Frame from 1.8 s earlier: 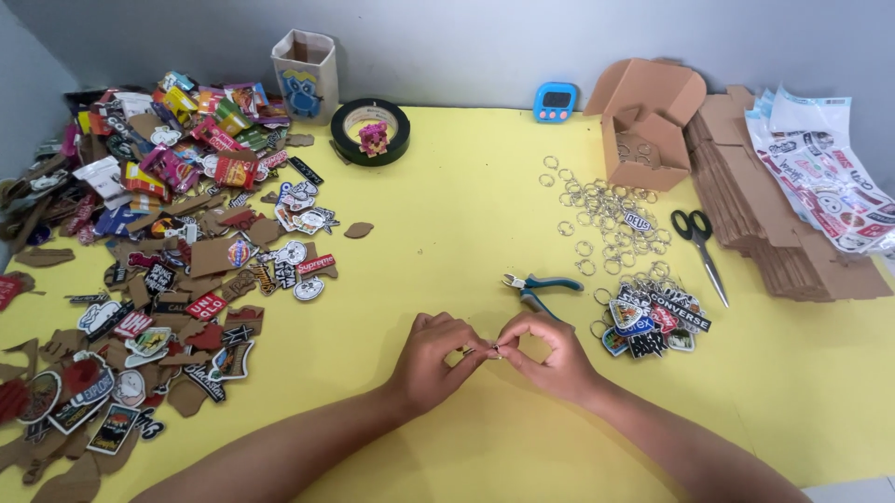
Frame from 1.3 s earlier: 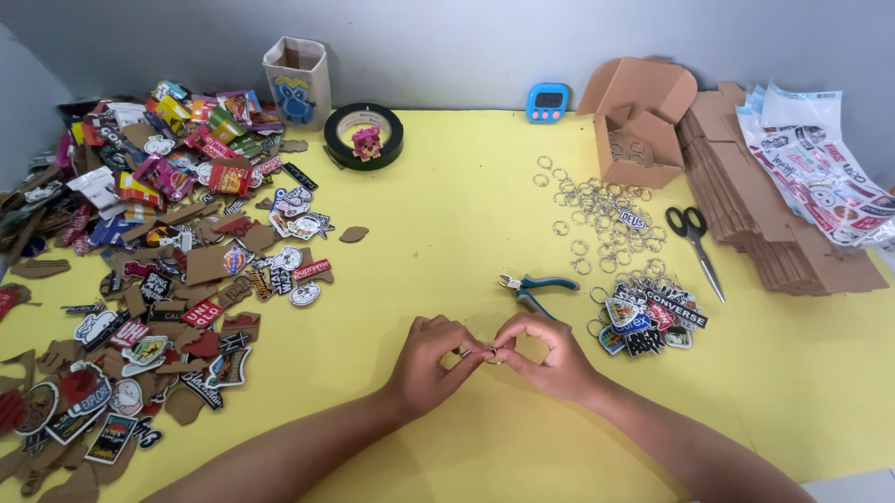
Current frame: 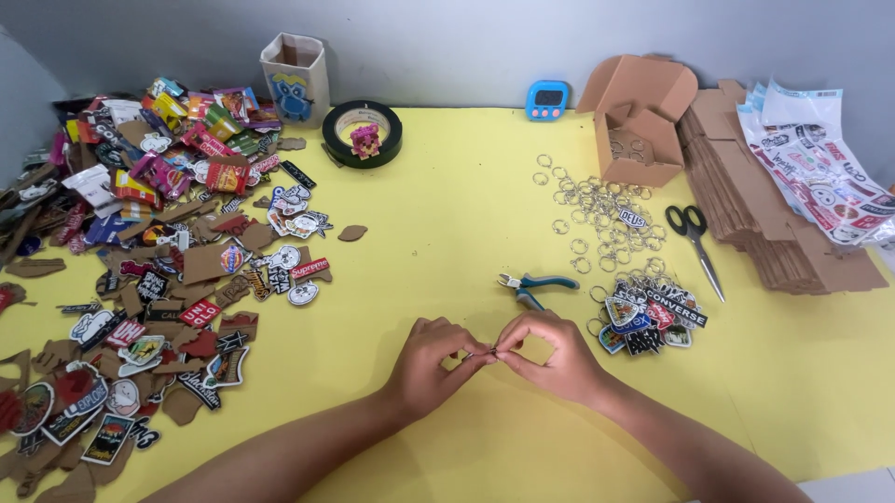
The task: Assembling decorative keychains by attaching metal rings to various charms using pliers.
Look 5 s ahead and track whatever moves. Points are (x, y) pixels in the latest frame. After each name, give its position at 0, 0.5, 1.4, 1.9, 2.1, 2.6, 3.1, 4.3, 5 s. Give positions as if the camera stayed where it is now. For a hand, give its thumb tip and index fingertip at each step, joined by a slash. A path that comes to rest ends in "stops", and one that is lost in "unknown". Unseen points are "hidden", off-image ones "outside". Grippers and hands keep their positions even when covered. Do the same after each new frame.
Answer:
white and green charm with key ring: (488, 354) (486, 356) (492, 356) (494, 360) (494, 363) (491, 363) (489, 358) (495, 366) (495, 385)
left hand: (491, 361)/(485, 361) (493, 363)/(483, 362) (486, 360)/(492, 357) (487, 362)/(489, 363) (489, 364)/(491, 366) (491, 368)/(491, 368) (493, 362)/(490, 360) (496, 357)/(497, 355) (501, 376)/(499, 378)
right hand: (498, 354)/(503, 352) (499, 355)/(504, 355) (499, 360)/(505, 359) (499, 359)/(505, 358) (500, 360)/(507, 360) (497, 362)/(494, 354) (499, 352)/(503, 350) (501, 347)/(506, 350) (503, 373)/(500, 373)

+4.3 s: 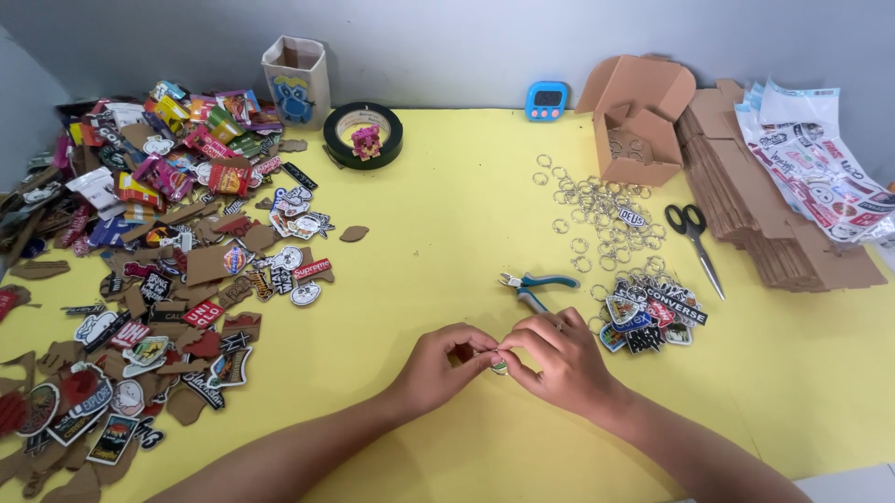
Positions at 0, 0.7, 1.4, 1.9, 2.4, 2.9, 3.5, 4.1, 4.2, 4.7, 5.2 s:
blue-handled pliers: (529, 286) (529, 286) (529, 286) (529, 287) (548, 274) (530, 344) (517, 366) (510, 380) stops
white and green charm with key ring: (496, 365) (497, 383) (498, 384) (496, 373) (494, 368) (492, 371) (489, 400) (484, 413) stops
left hand: (498, 356)/(498, 354) (503, 375)/(500, 376) (503, 375)/(499, 377) (498, 367)/(501, 365) (491, 359)/(493, 362) (493, 364)/(490, 324) (491, 397)/(498, 343) (484, 406)/(490, 360) (489, 407)/(485, 365) (489, 408)/(472, 371) (491, 404)/(472, 365)
right hand: (502, 346)/(508, 348) (505, 372)/(502, 371) (505, 365)/(504, 365) (533, 318)/(535, 274) (550, 288)/(547, 267) (536, 337)/(524, 329) (539, 353)/(509, 349) (530, 358)/(501, 361) (520, 360)/(502, 363) (517, 360)/(496, 365) (510, 365)/(499, 363)

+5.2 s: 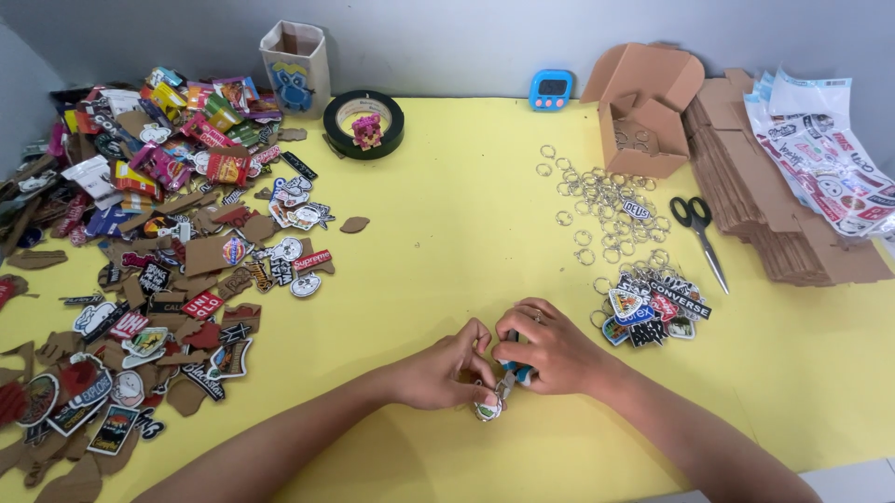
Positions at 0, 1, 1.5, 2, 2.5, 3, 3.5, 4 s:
blue-handled pliers: (513, 374) (519, 366) (519, 364) (517, 362) (520, 354) stops
white and green charm with key ring: (488, 408) (491, 398) (490, 395) (490, 392) (496, 380) (493, 359) (492, 363) (491, 366)
left hand: (494, 398)/(475, 359) (494, 390)/(481, 353) (493, 386)/(479, 351) (492, 383)/(475, 349) (498, 373)/(473, 342) (493, 354)/(464, 344) (492, 360)/(467, 350) (492, 360)/(471, 352)
right hand: (512, 359)/(502, 357) (532, 341)/(506, 348) (533, 347)/(506, 346) (513, 349)/(511, 347) (518, 342)/(518, 341) (521, 336)/(512, 332) (522, 336)/(511, 335) (518, 343)/(514, 341)

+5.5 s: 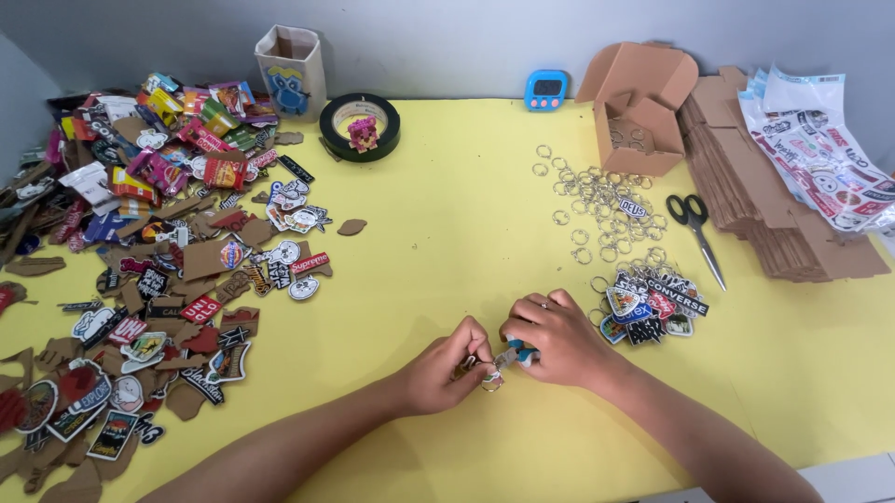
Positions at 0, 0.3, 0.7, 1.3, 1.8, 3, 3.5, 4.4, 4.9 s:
blue-handled pliers: (517, 352) (517, 353) (519, 353) (519, 355) (519, 356) (519, 357) (519, 357) (530, 346) (504, 378)
white and green charm with key ring: (489, 376) (492, 374) (492, 374) (493, 377) (493, 380) (491, 376) (491, 376) (482, 354) (472, 333)
left hand: (493, 365)/(473, 358) (489, 366)/(471, 363) (489, 369)/(473, 371) (491, 370)/(475, 373) (491, 370)/(479, 372) (490, 369)/(474, 364) (489, 371)/(475, 365) (490, 351)/(472, 340) (476, 327)/(457, 312)
right hand: (514, 345)/(514, 340) (509, 346)/(508, 340) (514, 341)/(508, 336) (520, 343)/(510, 340) (525, 336)/(518, 341) (509, 344)/(510, 342) (510, 341)/(510, 341) (525, 345)/(506, 312) (499, 375)/(507, 350)

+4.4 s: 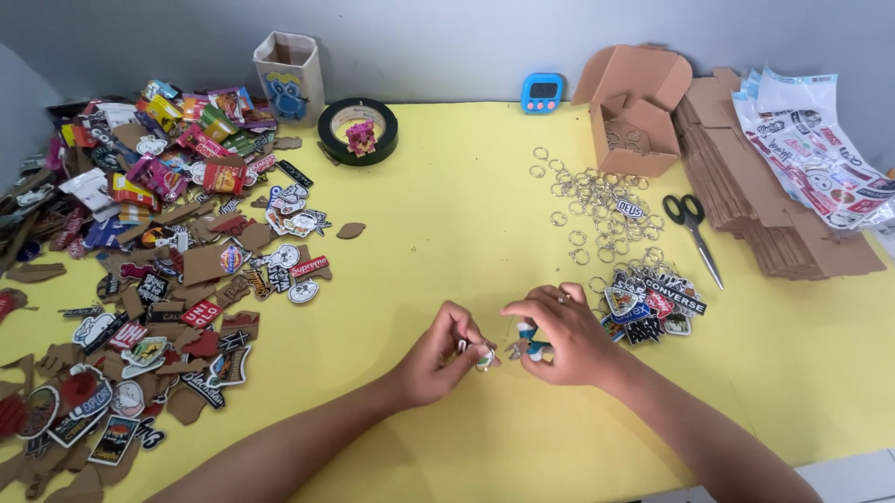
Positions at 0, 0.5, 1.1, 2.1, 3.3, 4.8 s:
blue-handled pliers: (529, 347) (503, 378) stops
white and green charm with key ring: (481, 355) (471, 334) (476, 344) (635, 323) stops
black charm with white lettering: (150, 288) (150, 288) (150, 288) (150, 288) (158, 305) (242, 254)
left hand: (489, 352)/(471, 341) (475, 328)/(455, 313) (494, 351)/(487, 320) (369, 311)/(379, 301) (163, 283)/(170, 261) (184, 232)/(198, 228)
right hand: (523, 346)/(504, 314) (498, 376)/(506, 351) (511, 328)/(507, 323) (505, 403)/(495, 401) (479, 432)/(473, 432) (478, 433)/(476, 432)

